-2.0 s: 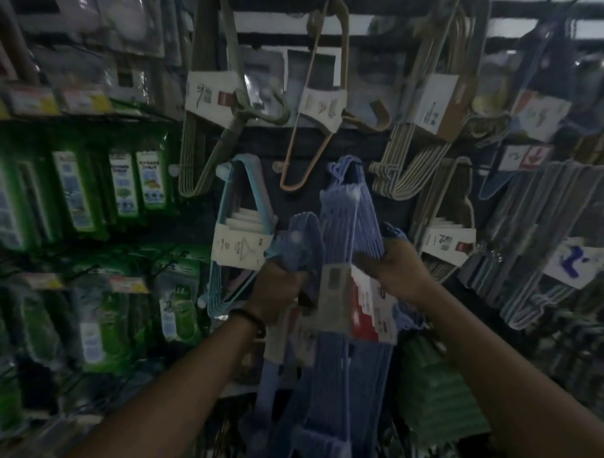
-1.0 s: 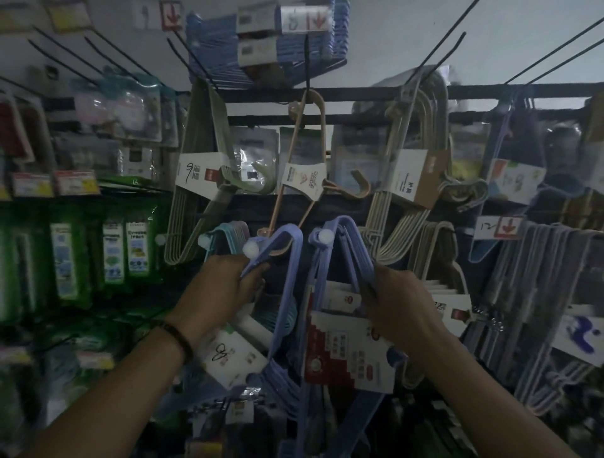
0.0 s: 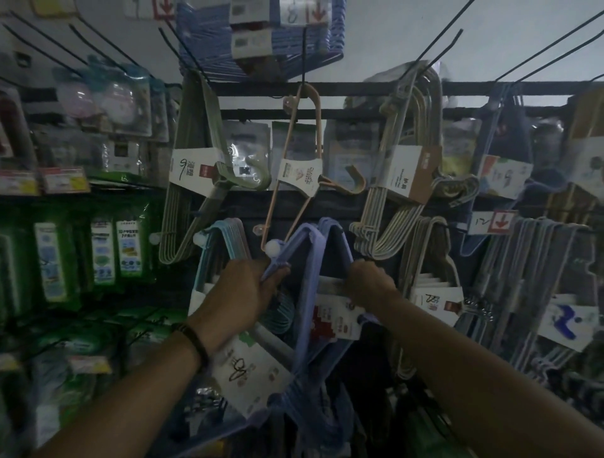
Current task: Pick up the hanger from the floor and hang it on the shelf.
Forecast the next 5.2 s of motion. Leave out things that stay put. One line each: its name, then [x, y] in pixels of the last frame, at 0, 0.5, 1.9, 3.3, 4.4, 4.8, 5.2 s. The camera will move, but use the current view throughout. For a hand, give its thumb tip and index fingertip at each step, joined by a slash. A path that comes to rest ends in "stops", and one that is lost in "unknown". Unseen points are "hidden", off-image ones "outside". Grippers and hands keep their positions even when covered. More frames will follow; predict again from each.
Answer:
blue hanger bundle with red and white label: [332, 316] [314, 256] [314, 256] [314, 256] hidden hidden hidden
blue hanger bundle with white label marked 8: [264, 364] [381, 335] [579, 163] hidden hidden hidden hidden
left hand: [287, 268]/[286, 274] [381, 227]/[377, 246] outside/[594, 95] unknown
right hand: [352, 282]/[357, 275] [416, 251]/[424, 276] outside outside unknown

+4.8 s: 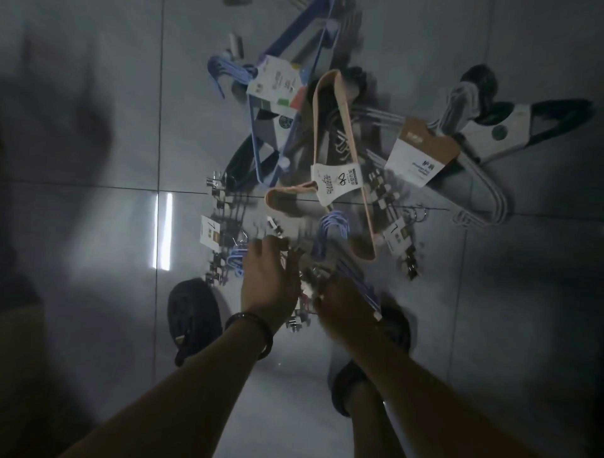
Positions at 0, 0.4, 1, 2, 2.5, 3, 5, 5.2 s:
blue hanger bundle with red label marked 6.5: [326, 257] [320, 264] [299, 265] [338, 244] [341, 215] [335, 218] [454, 251] [426, 286]
peach and pastel hanger bundle: [337, 179] [337, 179] [337, 179] [337, 179] [337, 179] [337, 179] [313, 235] [302, 226]
metal clip hanger bundle: [310, 291] [317, 291] [295, 313] [237, 313] stops
metal clip hanger bundle: hidden hidden hidden [281, 276] [270, 262] stops
left hand: [294, 253]/[288, 251] [297, 284]/[306, 243] [279, 306]/[275, 284] [249, 241]/[244, 222] [260, 200]/[215, 162] [311, 228]/[314, 230] [323, 187]/[333, 173] [282, 214]/[286, 210]
right hand: [315, 288]/[316, 282] [343, 276]/[355, 261] [320, 283]/[327, 266] [365, 232]/[361, 218] [364, 202]/[360, 192] [339, 205]/[339, 190] [452, 236]/[461, 233] [427, 270]/[434, 270]

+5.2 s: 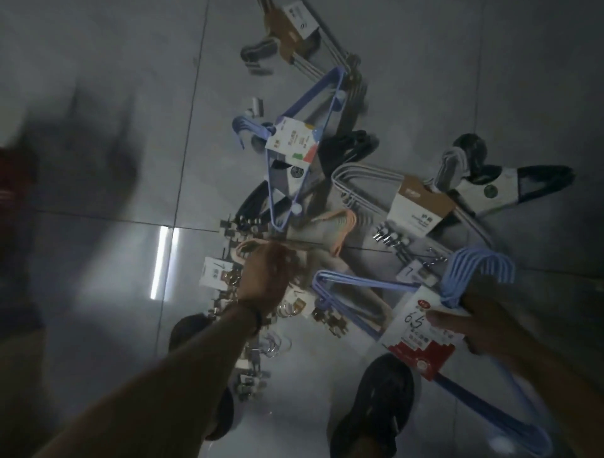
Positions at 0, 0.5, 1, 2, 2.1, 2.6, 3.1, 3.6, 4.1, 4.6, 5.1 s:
blue hanger bundle with red label marked 6.5: [423, 335] [324, 280] [324, 309] hidden hidden hidden hidden hidden hidden hidden hidden
peach and pastel hanger bundle: [307, 269] [260, 249] [222, 208] hidden hidden hidden hidden hidden hidden hidden hidden
left hand: [289, 257]/[293, 253] [304, 272]/[314, 278] [303, 273]/[299, 269] unknown
right hand: [425, 318]/[431, 319] [324, 262]/[341, 248] [338, 285]/[330, 291] unknown

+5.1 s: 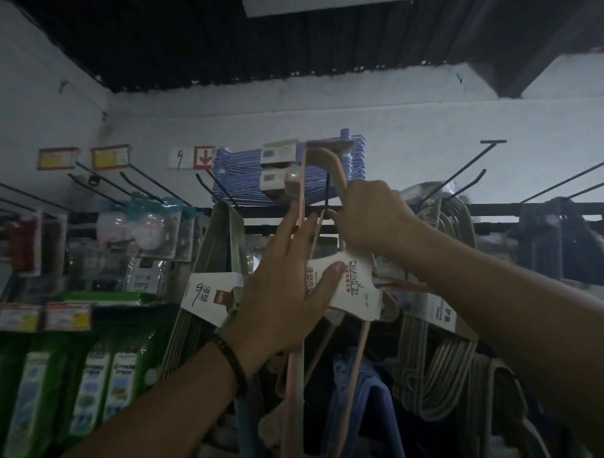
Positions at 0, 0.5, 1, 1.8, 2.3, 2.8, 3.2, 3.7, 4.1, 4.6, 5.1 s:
peach and pastel hanger bundle: [335, 288] [318, 299] [323, 301] hidden hidden hidden hidden hidden hidden hidden hidden
left hand: [341, 262]/[316, 208] [317, 309]/[321, 270] [323, 331]/[314, 309] unknown
right hand: [335, 209]/[352, 205] [338, 261]/[343, 260] [341, 246]/[351, 255] unknown

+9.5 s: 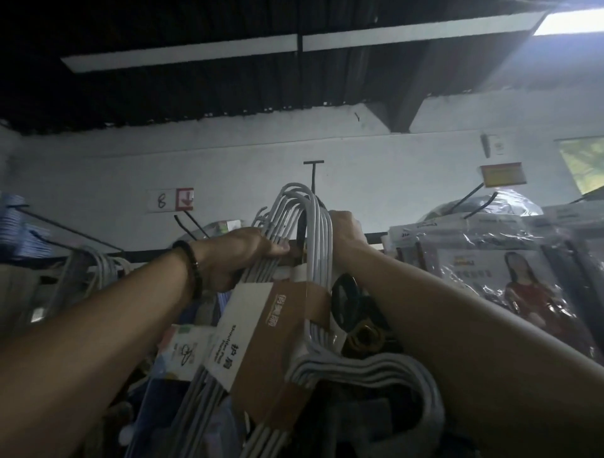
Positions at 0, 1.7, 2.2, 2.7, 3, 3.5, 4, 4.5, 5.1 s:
grey hanger bundle with brown and white label: [269, 340] outside outside outside [27, 360] outside hidden hidden hidden
dark green hanger bundle with white label: [342, 307] [292, 321] [292, 321] [292, 321] [292, 321] hidden hidden hidden hidden
left hand: [289, 247]/[289, 251] outside outside [10, 327]/[2, 269] [28, 345]/[41, 291] outside unknown

